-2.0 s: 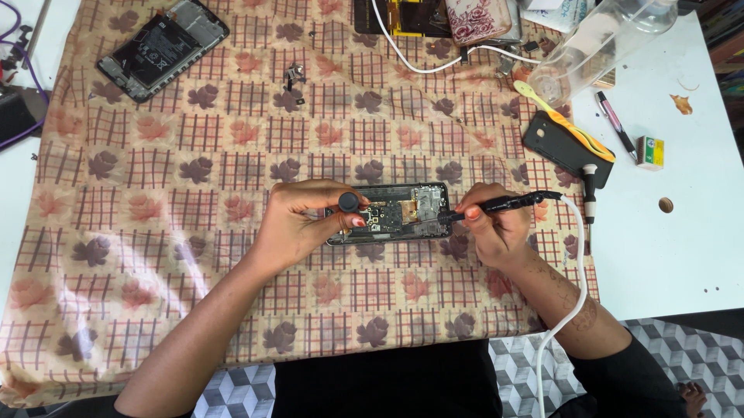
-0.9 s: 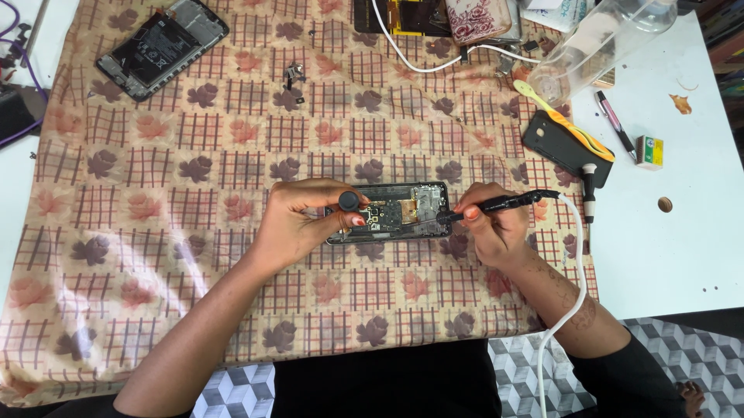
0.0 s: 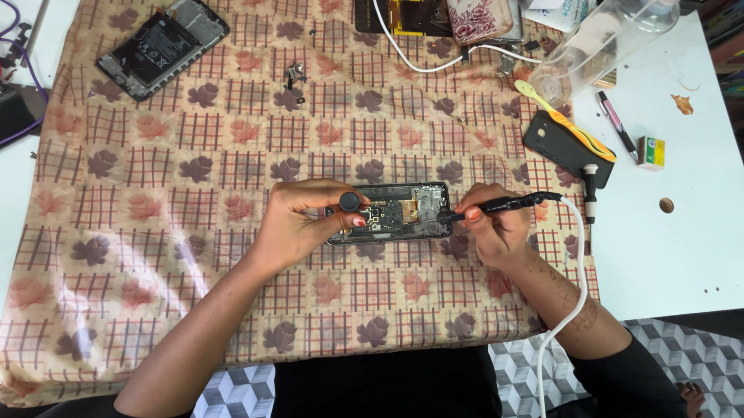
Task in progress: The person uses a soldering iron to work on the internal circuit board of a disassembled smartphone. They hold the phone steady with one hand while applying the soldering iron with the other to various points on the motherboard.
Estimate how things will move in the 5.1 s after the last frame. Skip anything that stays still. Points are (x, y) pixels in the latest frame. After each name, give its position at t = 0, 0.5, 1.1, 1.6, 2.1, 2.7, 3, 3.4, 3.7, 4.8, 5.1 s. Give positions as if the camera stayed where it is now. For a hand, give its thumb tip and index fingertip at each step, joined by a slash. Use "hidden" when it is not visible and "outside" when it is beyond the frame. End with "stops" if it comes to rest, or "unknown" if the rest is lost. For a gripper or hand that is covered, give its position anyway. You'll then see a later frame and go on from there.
black soldering iron with white cord: (494, 206) (493, 206) (493, 206) (494, 205) (492, 202) (491, 214) (489, 190) (479, 170) (474, 164) (489, 194) (487, 193)
right hand: (471, 212)/(465, 208) (470, 212)/(463, 207) (470, 212)/(463, 207) (471, 211)/(464, 206) (470, 207)/(464, 207) (466, 212)/(462, 212) (469, 190)/(465, 198) (468, 167)/(464, 178) (464, 162)/(460, 173) (471, 197)/(463, 200) (468, 196)/(460, 199)

